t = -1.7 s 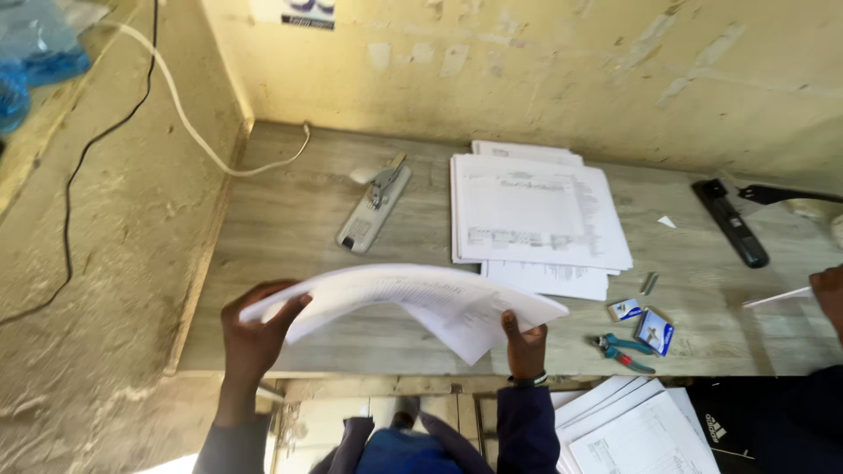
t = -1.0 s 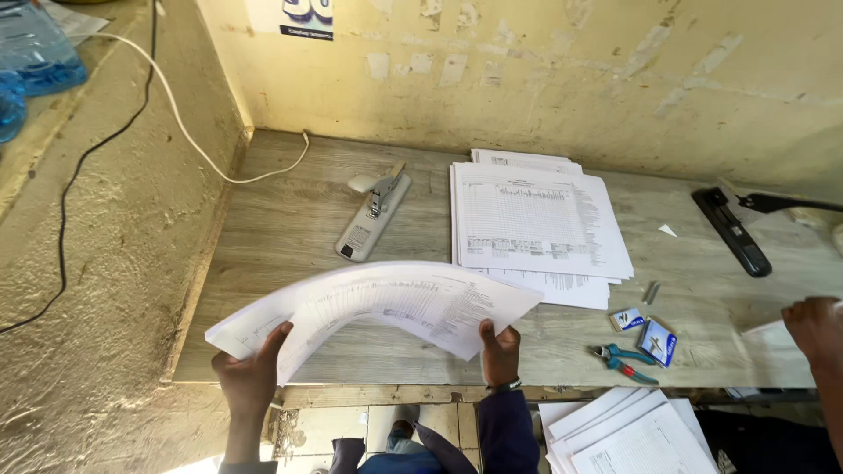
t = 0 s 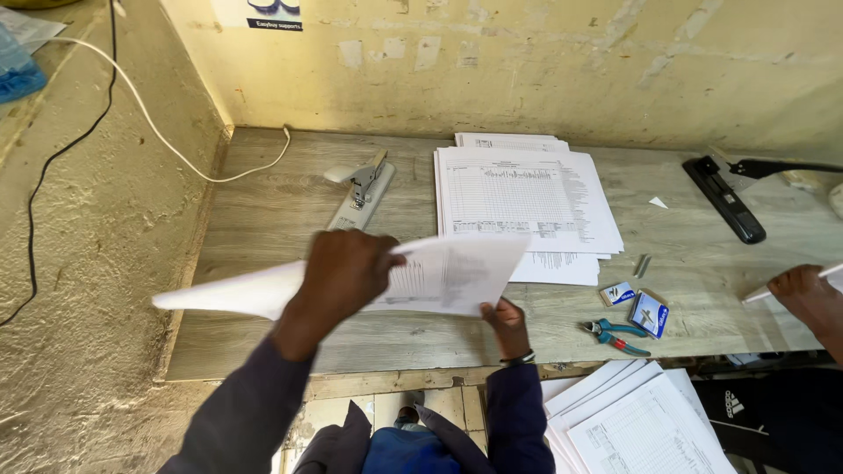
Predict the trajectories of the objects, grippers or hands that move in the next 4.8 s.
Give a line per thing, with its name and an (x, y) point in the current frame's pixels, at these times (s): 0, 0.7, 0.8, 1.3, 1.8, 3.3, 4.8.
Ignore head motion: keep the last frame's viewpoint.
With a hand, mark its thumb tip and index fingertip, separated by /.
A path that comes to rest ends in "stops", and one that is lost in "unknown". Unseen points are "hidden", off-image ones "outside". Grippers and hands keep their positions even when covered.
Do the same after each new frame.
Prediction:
thick stack of printed forms: (389, 280) (389, 195) (387, 213) (388, 254) (390, 247) (385, 218) (379, 271)
left hand: (395, 268)/(392, 262) (301, 244)/(304, 272) (304, 258)/(302, 282) (327, 288)/(312, 286) (325, 277)/(314, 276) (297, 248)/(296, 275) (297, 302)/(297, 305)
right hand: (483, 307)/(481, 301) (468, 262)/(467, 247) (469, 267)/(468, 255) (446, 297)/(443, 295) (457, 276)/(452, 272) (462, 261)/(458, 261) (450, 280)/(451, 284)

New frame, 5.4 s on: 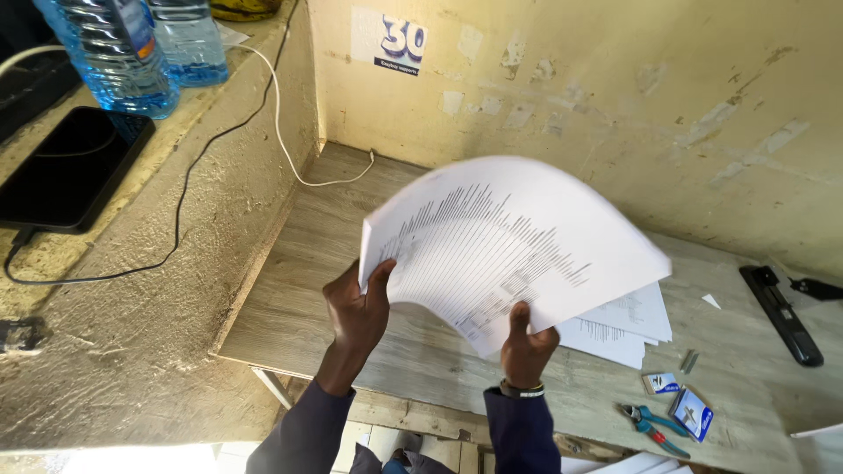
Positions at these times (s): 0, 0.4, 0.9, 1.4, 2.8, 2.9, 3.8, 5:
thick stack of printed forms: (481, 244) (492, 282) (448, 266) (413, 265) (440, 313) (443, 316) (442, 328) (441, 333)
left hand: (389, 272)/(390, 282) (387, 315)/(387, 309) (370, 308)/(370, 314) (372, 307)/(372, 317) (359, 312)/(349, 312) (356, 315)/(349, 316) (360, 309)/(352, 305) (348, 338)/(333, 326)
right hand: (519, 314)/(517, 323) (492, 343)/(487, 337) (547, 267)/(550, 253) (428, 238)/(437, 227) (549, 361)/(545, 374) (546, 364)/(547, 386) (554, 360)/(555, 365) (537, 365)/(544, 352)

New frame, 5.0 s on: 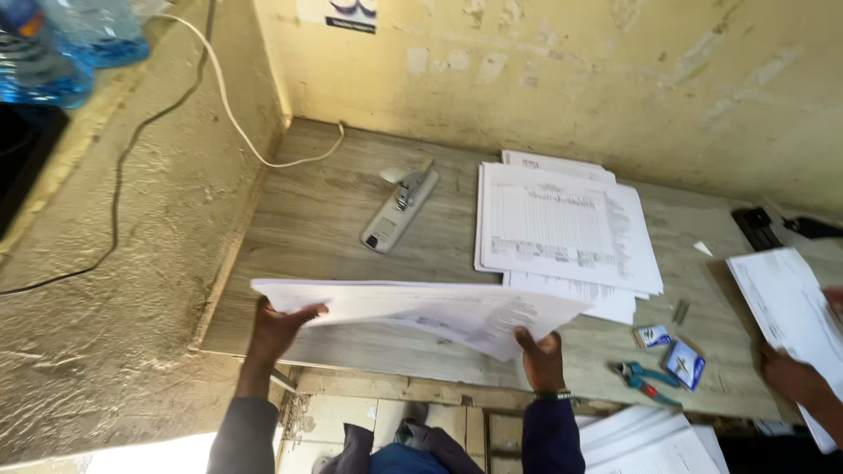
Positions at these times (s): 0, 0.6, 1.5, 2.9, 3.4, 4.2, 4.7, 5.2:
thick stack of printed forms: (424, 309) (426, 297) (431, 291) (455, 212) (431, 245) (429, 245) (421, 261) (419, 267)
left hand: (328, 324)/(312, 313) (328, 280)/(294, 303) (340, 277)/(329, 268) (362, 233)/(356, 246) (360, 239)/(347, 266) (366, 233)/(351, 247) (361, 282)/(351, 283) (346, 250)/(333, 248)
right hand: (525, 333)/(532, 319) (537, 318)/(533, 330) (525, 318)/(527, 299) (515, 269)/(521, 259) (473, 293)/(471, 301) (488, 274)/(493, 267) (465, 307)/(468, 307) (468, 307)/(469, 309)

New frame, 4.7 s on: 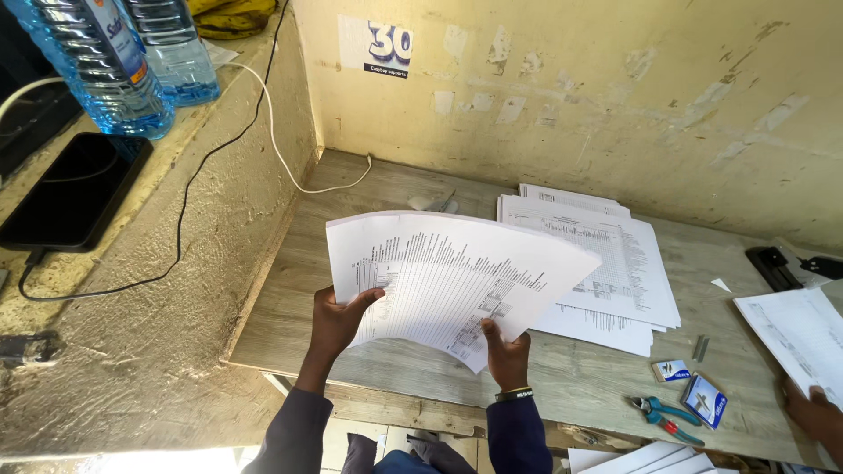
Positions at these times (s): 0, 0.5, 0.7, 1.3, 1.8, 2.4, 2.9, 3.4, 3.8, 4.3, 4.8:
thick stack of printed forms: (445, 280) (444, 285) (448, 284) (453, 294) (452, 261) (433, 305) (438, 277) (441, 312) (426, 301) (406, 292) (447, 263)
left hand: (391, 296)/(380, 297) (385, 263)/(373, 261) (390, 254)/(399, 241) (518, 268)/(519, 258) (412, 205)/(389, 212) (354, 290)/(339, 285) (356, 267)/(337, 262) (350, 312)/(334, 319) (359, 303)/(342, 315) (334, 290)/(286, 284) (387, 267)/(379, 290)
right hand: (484, 327)/(487, 328) (487, 328)/(488, 330) (486, 327)/(487, 328) (487, 346)/(493, 354) (574, 331)/(568, 313) (533, 330)/(538, 320) (556, 308)/(555, 301) (548, 319)/(565, 333) (510, 290)/(525, 287) (445, 277)/(437, 269) (529, 289)/(522, 297)

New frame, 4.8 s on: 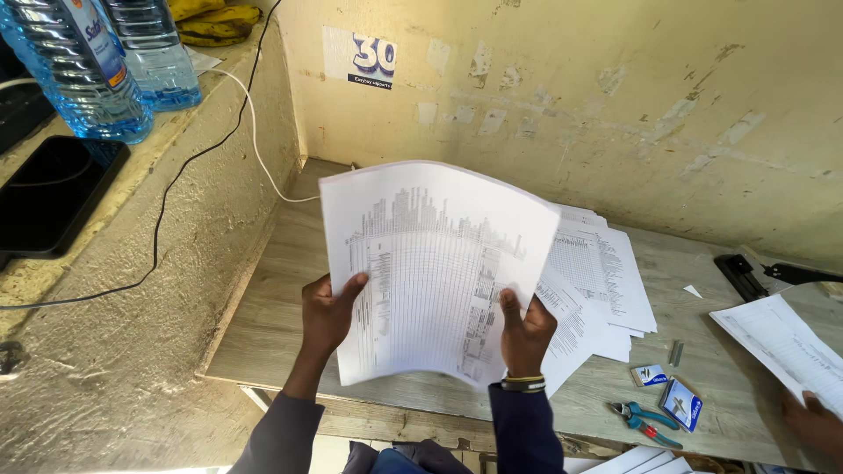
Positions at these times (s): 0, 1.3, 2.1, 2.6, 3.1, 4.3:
thick stack of printed forms: (432, 270) (420, 279) (426, 286) (421, 286) (417, 303) (366, 225)
left hand: (371, 275)/(364, 297) (365, 296)/(361, 295) (361, 313)/(356, 309) (369, 247)/(368, 236) (463, 255)/(470, 249) (323, 213)/(281, 250)
right hand: (512, 295)/(506, 302) (482, 323)/(487, 331) (468, 335)/(481, 362) (466, 336)/(475, 360) (470, 335)/(466, 329) (509, 305)/(478, 314)

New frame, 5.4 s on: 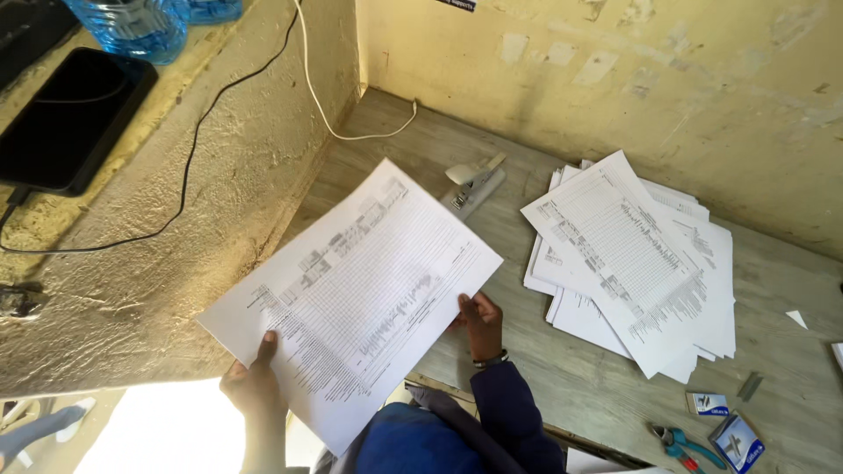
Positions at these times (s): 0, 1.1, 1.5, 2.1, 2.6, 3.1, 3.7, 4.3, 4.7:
thick stack of printed forms: (353, 300) (394, 335) (440, 289) (434, 293) (428, 307) (414, 306) (370, 306) (383, 286) (378, 298)
grey heavy-duty stapler: (472, 188) (472, 188) (472, 188) (472, 188) (472, 188) (472, 188) (472, 188) (485, 188) (462, 226)
left hand: (275, 337)/(272, 347) (326, 295)/(317, 299) (329, 287)/(319, 277) (341, 277)/(327, 269) (343, 299)/(329, 288) (340, 313)/(326, 312) (321, 360)/(299, 388) (347, 335)/(338, 342) (336, 345)/(327, 357)
right hand: (461, 304)/(459, 317) (489, 325)/(486, 330) (577, 352)/(573, 347) (575, 341)/(581, 329) (533, 350)/(545, 335) (529, 341)/(533, 333) (438, 253)/(442, 246) (480, 192)/(469, 159) (469, 232)/(460, 224)

